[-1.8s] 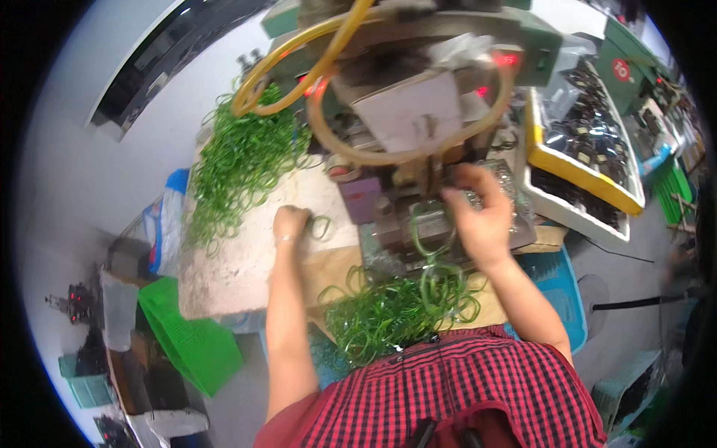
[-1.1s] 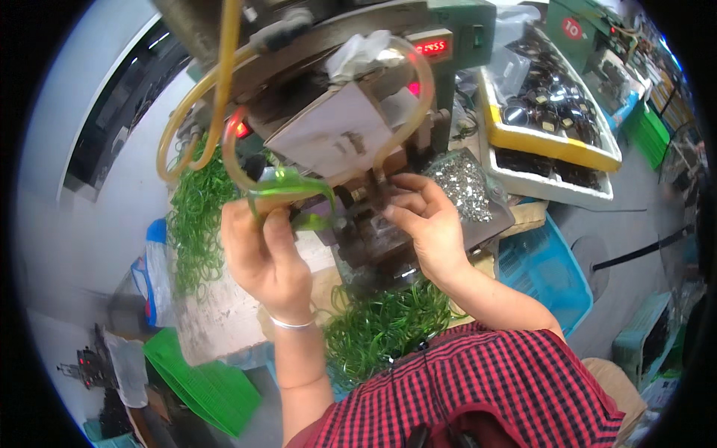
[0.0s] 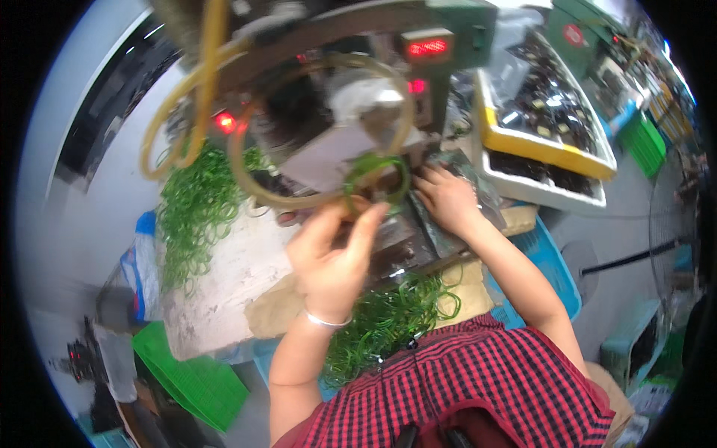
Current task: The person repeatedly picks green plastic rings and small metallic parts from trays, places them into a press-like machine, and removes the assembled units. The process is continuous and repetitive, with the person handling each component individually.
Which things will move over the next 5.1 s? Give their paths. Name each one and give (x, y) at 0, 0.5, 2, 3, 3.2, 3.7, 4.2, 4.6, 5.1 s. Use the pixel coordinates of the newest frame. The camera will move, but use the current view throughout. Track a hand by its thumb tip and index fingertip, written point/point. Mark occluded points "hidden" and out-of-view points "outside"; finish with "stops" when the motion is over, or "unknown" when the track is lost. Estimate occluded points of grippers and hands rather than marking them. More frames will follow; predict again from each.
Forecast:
green plastic eyeglass frame: (376, 184) (439, 174) hidden hidden hidden hidden hidden hidden hidden
green plastic eyeglass frame: hidden hidden (230, 220) (342, 231) (370, 191) (376, 180) (386, 183) stops
green plastic eyeglass frame: hidden hidden hidden hidden hidden hidden hidden (268, 238) (264, 214)
left hand: (379, 213)/(368, 210) (265, 191)/(259, 182) (232, 229)/(206, 206) (341, 244)/(336, 243) (372, 217)/(366, 215) (379, 205)/(371, 208) (245, 253)/(249, 241) (269, 255)/(276, 246) (263, 225)/(264, 222)
right hand: (428, 192)/(424, 182) (460, 177)/(458, 171) (380, 226)/(387, 177) (438, 179)/(435, 159) (444, 186)/(449, 176) (424, 180)/(427, 179) (467, 185)/(465, 180) (465, 200)/(463, 193) (420, 206)/(416, 189)

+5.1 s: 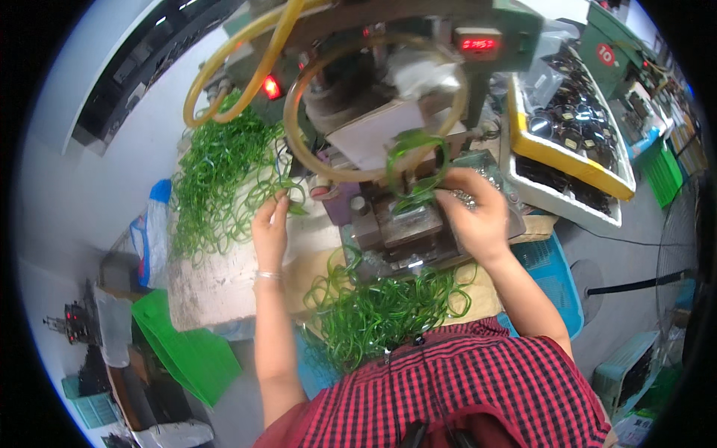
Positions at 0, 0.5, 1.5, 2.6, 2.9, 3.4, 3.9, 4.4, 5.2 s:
green plastic eyeglass frame: (416, 170) (377, 259) hidden hidden hidden hidden hidden hidden hidden
green plastic eyeglass frame: (285, 194) (268, 183) (405, 174) (418, 175) (404, 173) hidden hidden hidden hidden
green plastic eyeglass frame: hidden hidden (308, 204) (298, 226) (297, 214) (295, 182) (409, 173) (432, 165) (426, 173)
left hand: (284, 203)/(285, 200) (273, 214)/(267, 191) (398, 209)/(389, 197) (301, 215)/(301, 221) (288, 214)/(286, 213) (280, 210)/(267, 202) (403, 205)/(391, 196) (414, 216)/(404, 200) (288, 187)/(286, 184)
right hand: (447, 200)/(444, 182) (415, 199)/(420, 167) (457, 183)/(459, 174) (506, 223)/(503, 218) (433, 192)/(429, 177) (412, 214)/(420, 166) (467, 198)/(470, 188) (470, 194)/(465, 182) (515, 222)/(514, 217)

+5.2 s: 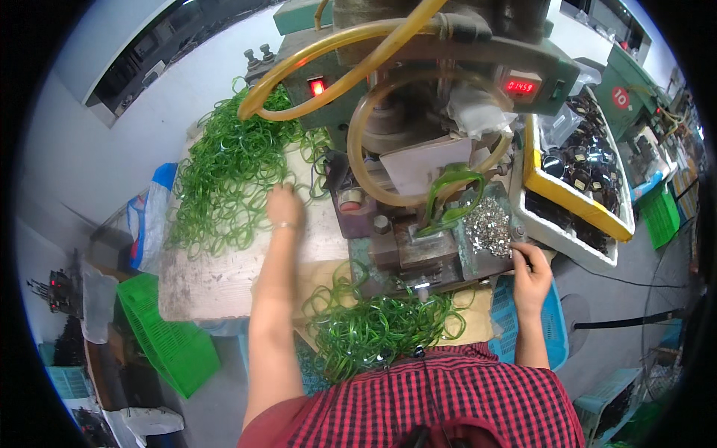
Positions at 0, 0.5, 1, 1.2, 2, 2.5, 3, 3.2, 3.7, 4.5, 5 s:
green plastic eyeglass frame: hidden (280, 207) (263, 222) (269, 248) (456, 185) (453, 196) (453, 196) (453, 196) (424, 218) hidden hidden
green plastic eyeglass frame: hidden hidden hidden hidden hidden hidden (282, 219) (283, 227) (281, 208) (423, 192) (453, 194)
left hand: (294, 191)/(292, 188) (283, 221)/(281, 215) (239, 196)/(259, 195) (285, 246)/(280, 234) (440, 223)/(430, 214) (269, 191)/(264, 182) (296, 227)/(294, 228) (275, 216)/(274, 219) (275, 221)/(271, 212) (425, 225)/(420, 217) (419, 321)/(415, 293)
right hand: (518, 252)/(517, 247) (453, 219)/(457, 198) (433, 230)/(440, 193) (464, 260)/(470, 218) (492, 217)/(490, 213) (495, 226)/(495, 220) (537, 259)/(536, 254) (515, 258)/(515, 249) (438, 221)/(447, 192) (483, 221)/(488, 217) (496, 222)/(498, 218)

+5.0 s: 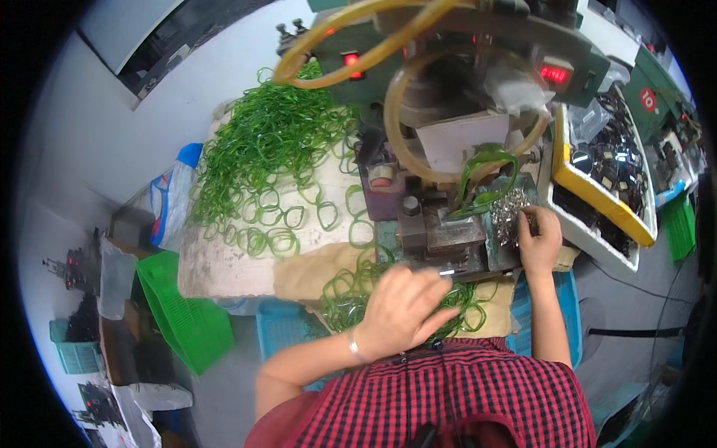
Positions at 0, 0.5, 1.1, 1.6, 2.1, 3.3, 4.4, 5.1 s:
green plastic eyeglass frame: (485, 181) (485, 181) (485, 181) (425, 282) hidden hidden hidden hidden
green plastic eyeglass frame: (319, 204) (319, 204) (306, 187) (345, 155) (458, 193) (489, 176) hidden hidden
green plastic eyeglass frame: hidden hidden hidden hidden hidden (357, 211) (298, 197) (365, 176)
left hand: (442, 308)/(441, 279) (321, 248)/(327, 234) (306, 189)/(305, 186) (334, 180)/(324, 167) (453, 219)/(448, 206) (352, 192)/(354, 186) (281, 192)/(280, 184) (352, 184)/(340, 166)
right hand: (523, 214)/(526, 210) (509, 206)/(512, 201) (499, 220)/(498, 207) (462, 208)/(471, 177) (513, 220)/(519, 212) (516, 203)/(513, 194) (457, 213)/(469, 173) (462, 226)/(444, 212)

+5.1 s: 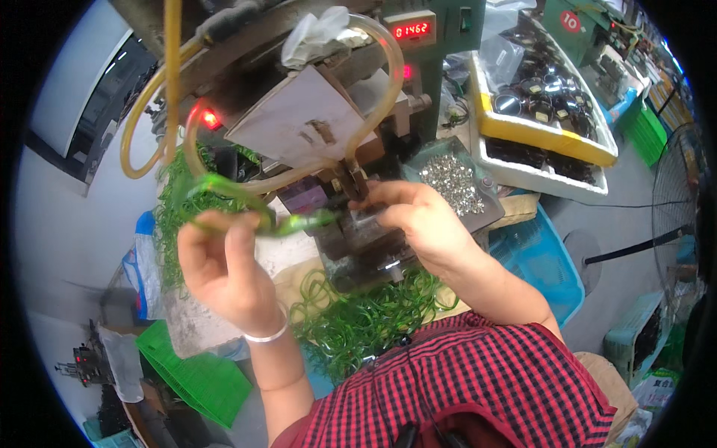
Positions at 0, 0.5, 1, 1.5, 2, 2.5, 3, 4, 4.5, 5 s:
green plastic eyeglass frame: (258, 211) (389, 161) (407, 157) (393, 164) (393, 164) (348, 266) hidden hidden hidden hidden
green plastic eyeglass frame: hidden hidden (213, 295) (246, 272) (232, 242) (235, 234) (358, 198) (401, 165) (401, 165) (372, 169)
green plastic eyeglass frame: hidden hidden hidden hidden hidden hidden hidden (252, 259) (252, 259) (257, 243)
left hand: (237, 227)/(222, 215) (367, 200)/(357, 196) (354, 230)/(337, 218) (249, 274)/(245, 269) (224, 236)/(228, 235) (229, 246)/(216, 237) (351, 230)/(339, 217) (210, 257)/(203, 247) (220, 269)/(218, 267) (240, 238)/(237, 233)
right hand: (379, 219)/(358, 211) (453, 178)/(455, 171) (452, 166)/(450, 157) (442, 176)/(441, 167) (433, 200)/(429, 185) (382, 196)/(383, 166) (452, 188)/(456, 175) (447, 180)/(449, 177) (476, 187)/(474, 179) (389, 197)/(389, 170)

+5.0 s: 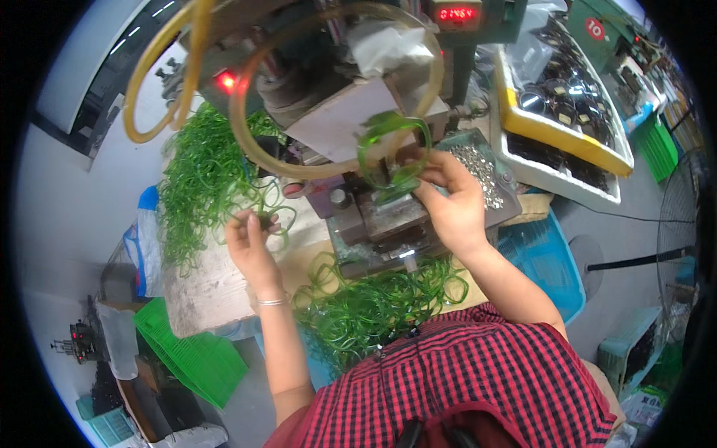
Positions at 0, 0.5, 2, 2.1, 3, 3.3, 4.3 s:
green plastic eyeglass frame: (267, 222) (299, 207) (434, 150) (434, 150) (366, 260) hidden hidden
green plastic eyeglass frame: hidden hidden (290, 233) (291, 233) (252, 182) (348, 192) (445, 146)
left hand: (250, 215)/(248, 210) (305, 232)/(290, 218) (282, 232)/(276, 231) (281, 231)/(276, 230) (237, 200)/(221, 187) (346, 225)/(331, 212) (269, 209)/(267, 200)
right hand: (413, 184)/(415, 156) (422, 200)/(420, 158) (489, 178)/(489, 170) (503, 183)/(503, 176) (394, 188)/(399, 153) (462, 186)/(463, 166) (499, 171)/(499, 165)

